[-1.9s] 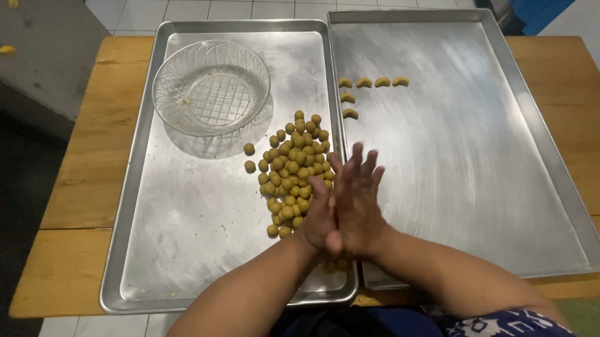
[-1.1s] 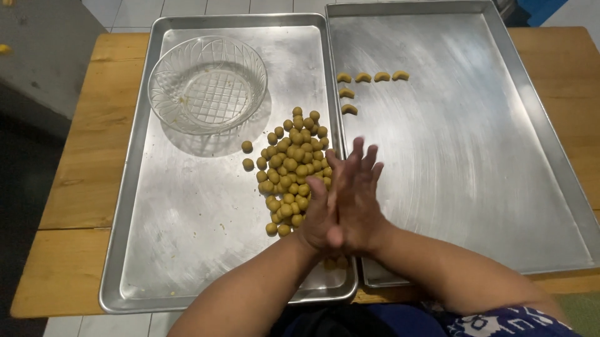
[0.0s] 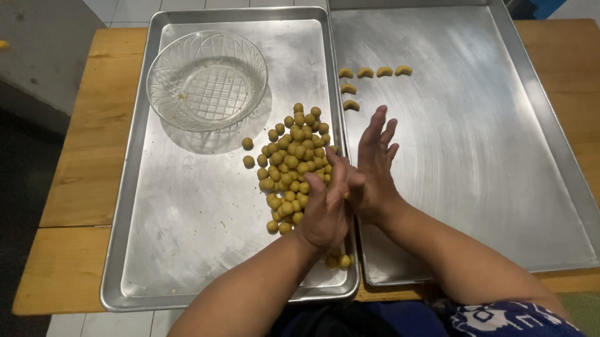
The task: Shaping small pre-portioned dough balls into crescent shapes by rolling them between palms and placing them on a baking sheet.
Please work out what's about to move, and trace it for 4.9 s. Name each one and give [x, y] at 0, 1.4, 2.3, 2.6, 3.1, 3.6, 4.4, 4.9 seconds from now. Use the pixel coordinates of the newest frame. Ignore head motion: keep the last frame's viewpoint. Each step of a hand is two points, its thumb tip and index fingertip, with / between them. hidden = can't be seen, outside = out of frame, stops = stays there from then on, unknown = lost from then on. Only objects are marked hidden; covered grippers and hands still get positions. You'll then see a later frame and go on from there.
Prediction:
yellow dough piece: [347, 195] [350, 198] [352, 123] [350, 121] [353, 122] stops
left hand: [306, 176]/[341, 145] [332, 170]/[340, 148] [292, 151]/[275, 131] [293, 152]/[277, 132] [289, 148]/[291, 129] [288, 145]/[299, 133] [301, 193]/[355, 158] [284, 181]/[356, 150]
right hand: [351, 194]/[376, 119] [349, 203]/[347, 192] [355, 124]/[358, 118] [354, 125]/[357, 118] [323, 120]/[316, 101] [318, 159]/[311, 139] [326, 199]/[347, 123] [311, 264]/[317, 177]

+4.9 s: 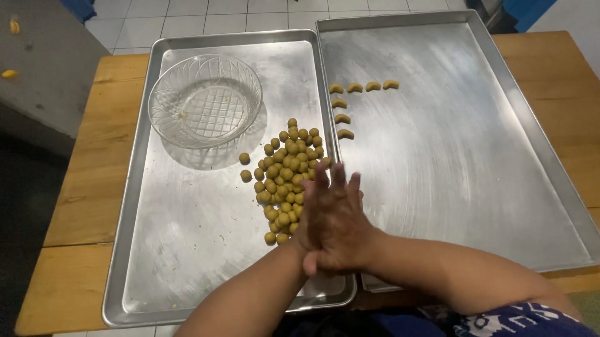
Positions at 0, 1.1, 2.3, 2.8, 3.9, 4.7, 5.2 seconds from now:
yellow dough piece: hidden hidden hidden hidden [331, 209] [346, 217] [346, 151]
left hand: [277, 190]/[345, 159] [287, 180]/[347, 157] [298, 194]/[340, 159] [293, 190]/[341, 148] [278, 177]/[333, 153] [333, 188]/[322, 161] [304, 175]/[292, 153]
right hand: [305, 269]/[307, 185] [332, 220]/[352, 143] [333, 240]/[343, 161] [344, 207]/[365, 139] [337, 209]/[341, 170] [345, 213]/[341, 208] [351, 151]/[352, 145]

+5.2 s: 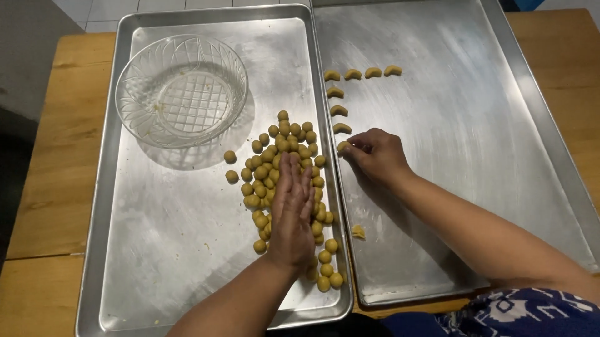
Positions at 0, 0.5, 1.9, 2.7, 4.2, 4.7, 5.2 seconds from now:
left hand: [296, 185]/[282, 154] [299, 182]/[287, 153] [261, 166]/[256, 139] [261, 156]/[268, 139] [267, 185]/[341, 171] [277, 192]/[338, 161] [284, 203]/[343, 163]
right hand: [348, 146]/[350, 139] [344, 147]/[347, 144] [352, 135]/[345, 124] [311, 181]/[314, 167] [308, 283]/[312, 190] [327, 247]/[347, 156] [343, 233]/[367, 139]

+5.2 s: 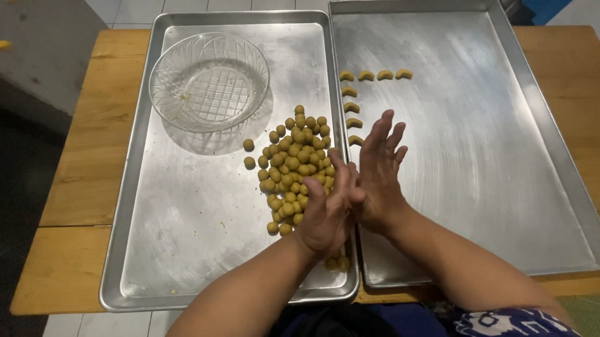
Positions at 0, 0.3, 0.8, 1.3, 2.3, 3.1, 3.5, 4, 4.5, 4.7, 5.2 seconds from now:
yellow dough piece: hidden hidden hidden hidden hidden [340, 209] [349, 198] [355, 153] stops
left hand: [298, 176]/[352, 147] [291, 172]/[342, 140] [310, 175]/[369, 135] [308, 179]/[343, 198] [298, 165]/[354, 134] [313, 164]/[323, 136] [328, 174]/[323, 144] [276, 152]/[279, 130] [269, 150]/[273, 129] [265, 145]/[270, 126] [286, 142]/[296, 126]
right hand: [350, 208]/[375, 126] [335, 241]/[349, 152] [347, 215]/[373, 131] [340, 233]/[333, 155] [328, 229]/[346, 146] [343, 215]/[339, 202] [350, 199]/[349, 192] [357, 155]/[360, 148] [356, 155]/[363, 143] [334, 159]/[334, 142] [315, 174]/[320, 156]

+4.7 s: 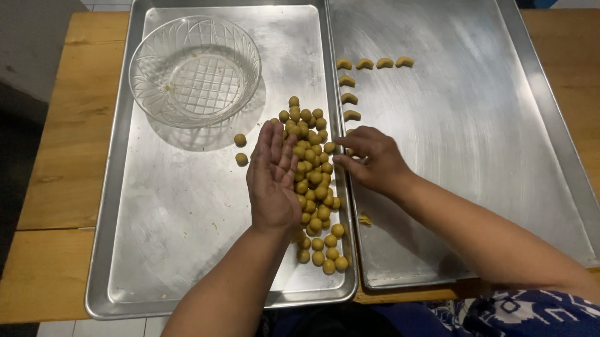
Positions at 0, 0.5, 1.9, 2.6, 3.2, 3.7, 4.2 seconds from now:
left hand: [260, 147]/[266, 124] [284, 144]/[294, 124] [282, 172]/[355, 155] [303, 169]/[363, 149] [293, 175]/[359, 157] [295, 186]/[356, 145] [301, 177]/[373, 150]
right hand: [334, 157]/[334, 140] [315, 175]/[320, 156] [317, 261]/[320, 176] [322, 271]/[335, 167] [324, 262]/[345, 164] [347, 219]/[376, 132] [341, 245]/[368, 148]

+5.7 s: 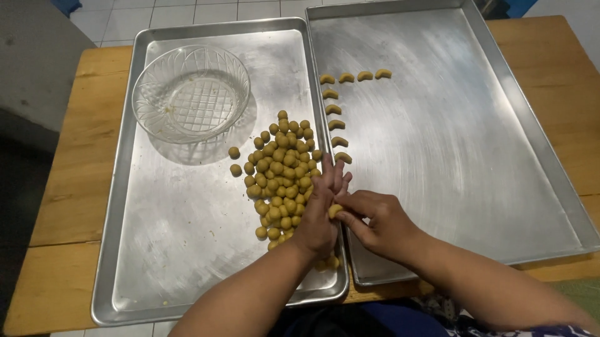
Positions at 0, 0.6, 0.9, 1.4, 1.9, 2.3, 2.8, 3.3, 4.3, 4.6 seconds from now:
yellow dough piece: [335, 211] [338, 209] [346, 202] [361, 98] [348, 88] stops
yellow dough piece: hidden hidden hidden hidden hidden hidden hidden [300, 171] [311, 195] hidden
left hand: [313, 177]/[324, 154] [309, 180]/[316, 152] [317, 183]/[327, 157] [337, 180]/[340, 169] [340, 180]/[340, 170] [339, 182]/[338, 170] [255, 147]/[266, 135] [251, 142]/[260, 132] [264, 154]/[322, 144] [271, 162]/[333, 156]
right hand: [339, 211]/[332, 200] [343, 209]/[337, 200] [347, 203]/[343, 194] [360, 104]/[362, 97] [348, 90]/[345, 87] [347, 94]/[348, 84] [338, 139]/[335, 127] [302, 177]/[300, 167] [322, 175]/[303, 135] [312, 243]/[309, 167]

